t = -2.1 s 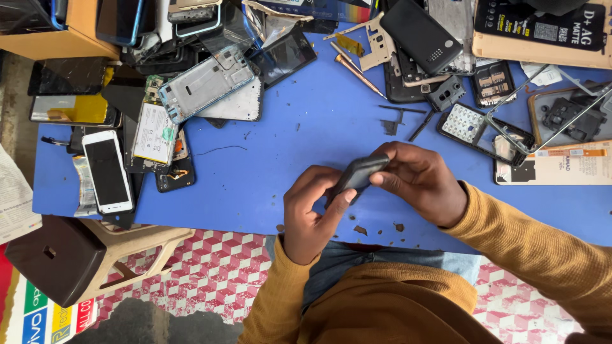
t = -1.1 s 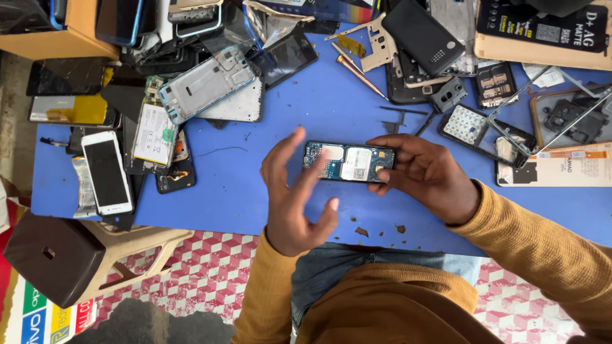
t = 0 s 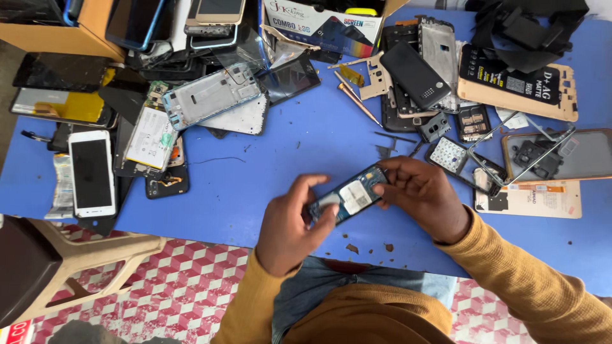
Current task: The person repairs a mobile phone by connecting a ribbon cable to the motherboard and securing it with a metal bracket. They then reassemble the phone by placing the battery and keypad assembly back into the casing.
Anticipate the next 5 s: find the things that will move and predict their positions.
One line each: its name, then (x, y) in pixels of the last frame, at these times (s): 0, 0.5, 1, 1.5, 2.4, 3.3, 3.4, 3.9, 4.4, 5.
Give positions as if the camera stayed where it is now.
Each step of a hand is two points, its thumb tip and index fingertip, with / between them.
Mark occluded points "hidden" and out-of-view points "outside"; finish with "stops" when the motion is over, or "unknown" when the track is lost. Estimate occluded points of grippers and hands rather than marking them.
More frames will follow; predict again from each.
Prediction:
small black phone with exposed circuit board: (349, 196) (357, 209) (349, 197) (353, 196) (352, 195) (349, 192) (348, 191) (351, 192) (352, 194) (358, 193)
small black plastic camera cover piece: (435, 127) (435, 127) (435, 127) (438, 126) (346, 165) (346, 166) (346, 166) (348, 165) (352, 170) (355, 171)
left hand: (335, 206)/(324, 182) (349, 208)/(339, 202) (346, 192)/(331, 182) (349, 186)/(329, 152) (353, 211)/(353, 194) (351, 210)/(350, 192) (351, 210)/(351, 191) (349, 213)/(350, 200) (356, 214)/(343, 185) (351, 207)/(345, 186)
right hand: (379, 193)/(377, 171) (367, 199)/(353, 170) (425, 146)/(431, 136) (425, 141)/(453, 108) (372, 170)/(349, 149) (362, 181)/(355, 163) (362, 181)/(355, 163) (363, 181)/(355, 163) (378, 183)/(363, 171) (363, 278)/(351, 265)

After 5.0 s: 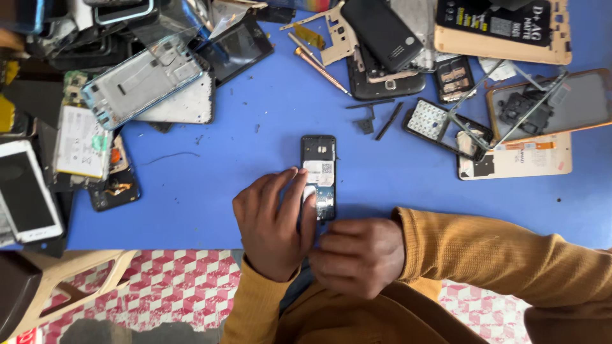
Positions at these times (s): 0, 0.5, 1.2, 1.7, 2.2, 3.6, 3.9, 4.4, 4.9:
small black phone with exposed circuit board: (319, 178) (315, 181) (321, 194) (300, 182) (302, 175) (304, 166) stops
small black plastic camera cover piece: (318, 148) (318, 148) (302, 155) (291, 159) (296, 134) stops
T-shaped black plastic frame fragment: (367, 116) (367, 116) (367, 116) (367, 116) (365, 116) (324, 177) (323, 173) (319, 179) (327, 177)
left hand: (313, 195)/(303, 171) (317, 199)/(292, 170) (292, 199)/(291, 190) (304, 204)/(277, 160) (308, 198)/(286, 160) (300, 198)/(299, 176) (297, 197)/(298, 174) (298, 191)/(294, 173) (293, 193)/(286, 170)
right hand: (330, 270)/(315, 259) (331, 167)/(323, 129) (345, 191)/(325, 167) (352, 160)/(351, 139) (393, 118)/(383, 115) (337, 176)/(327, 157) (341, 182)/(328, 157) (329, 177)/(324, 157) (332, 196)/(323, 171)

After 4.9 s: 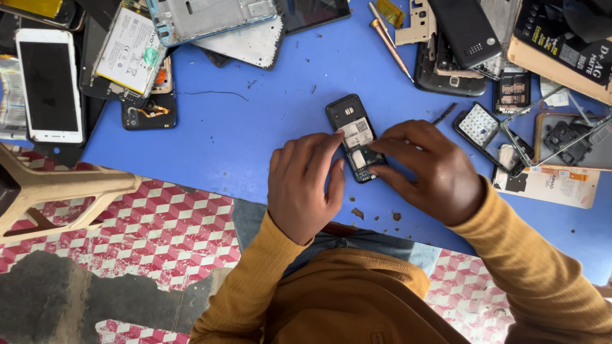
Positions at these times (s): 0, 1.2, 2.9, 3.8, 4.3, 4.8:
small black phone with exposed circuit board: (356, 138) (367, 128) (376, 130) (352, 129) (356, 130) (352, 123)
T-shaped black plastic frame fragment: (366, 156) hidden hidden (358, 145) (361, 143) (359, 140)
left hand: (338, 160)/(340, 135) (348, 161)/(360, 153) (382, 166)/(393, 158) (320, 165)/(346, 157) (325, 165)/(349, 157) (330, 166)/(340, 156)
right hand: (374, 173)/(374, 146) (389, 163)/(377, 148) (386, 171)/(386, 158) (390, 154)/(368, 138) (407, 138)/(382, 127) (395, 138)/(375, 137)

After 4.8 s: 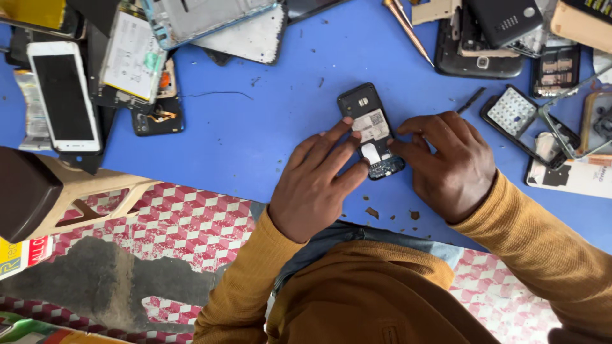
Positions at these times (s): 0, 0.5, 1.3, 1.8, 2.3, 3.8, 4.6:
small black phone with exposed circuit board: (371, 131) (374, 134) (363, 137) (373, 134) (366, 130) (360, 128) (359, 126)
thin black plastic strip: (471, 100) (471, 100) (471, 100) (444, 111) (391, 118) (378, 127) (382, 123)
left hand: (348, 175)/(359, 165) (329, 170)/(360, 146) (390, 193)/(381, 157) (394, 184)/(387, 148) (389, 184)/(379, 148) (382, 177)/(371, 147) (381, 175)/(371, 145)
right hand: (418, 145)/(396, 144) (416, 153)/(395, 147) (594, 94)/(584, 81) (474, 112)/(464, 110) (402, 127)/(399, 111) (386, 136)/(384, 122) (391, 139)/(384, 120)

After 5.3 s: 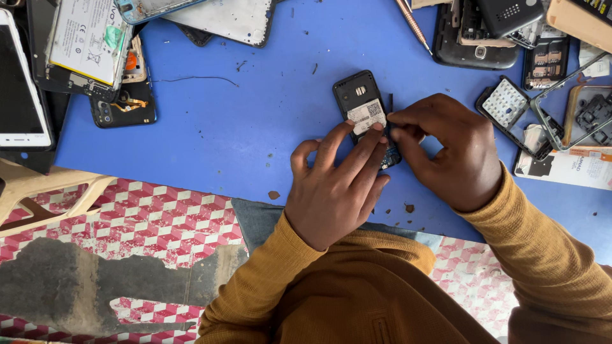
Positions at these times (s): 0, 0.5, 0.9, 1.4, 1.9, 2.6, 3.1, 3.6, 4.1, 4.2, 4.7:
small black phone with exposed circuit board: (367, 118) (367, 118) (367, 119) (366, 119) (368, 119) (365, 117) (369, 119) (371, 118) (366, 112) (365, 111) (366, 103)
thin black plastic strip: (390, 111) (386, 115) (395, 111) (388, 115) (386, 112) (383, 116) (388, 118) (391, 123) (389, 117) (388, 116) (388, 107)
left hand: (386, 176)/(377, 142) (385, 175)/(377, 142) (385, 175)/(377, 142) (385, 175)/(376, 142) (385, 176)/(376, 145) (369, 160)/(372, 121) (358, 129)/(379, 95) (371, 128)/(384, 96) (381, 132)/(386, 91) (380, 134)/(384, 93) (368, 140)/(373, 118)
right hand: (399, 132)/(395, 114) (398, 138)/(398, 118) (398, 134)/(409, 117) (402, 133)/(394, 116) (394, 139)/(394, 117) (393, 141)/(388, 123) (412, 133)/(403, 111) (400, 140)/(401, 131) (397, 130)/(406, 121) (394, 130)/(411, 124) (397, 127)/(405, 121)

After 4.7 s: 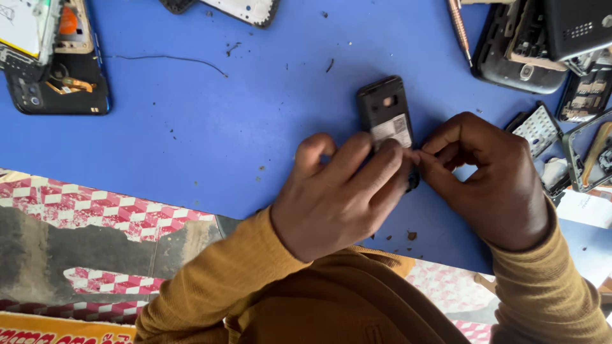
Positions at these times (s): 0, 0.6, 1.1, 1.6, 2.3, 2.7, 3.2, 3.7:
small black phone with exposed circuit board: (390, 134) (387, 138) (383, 133) (379, 146) (378, 141) (381, 137) (378, 132) (382, 126)
thin black plastic strip: (411, 136) (408, 138) (404, 130) (403, 141) (400, 134) (397, 148) (402, 133) (405, 126)
left hand: (386, 177)/(397, 154) (373, 183)/(379, 157) (368, 176)/(383, 150) (366, 189)/(383, 159) (377, 190)/(379, 168) (377, 186)/(373, 165) (372, 182)/(375, 159) (376, 180)/(371, 164)
right hand: (417, 159)/(428, 154) (413, 161)/(425, 154) (404, 146)/(419, 156) (410, 158)/(409, 135) (403, 138)/(412, 126) (414, 160)/(415, 146) (411, 160)/(413, 157) (416, 155)/(415, 146)

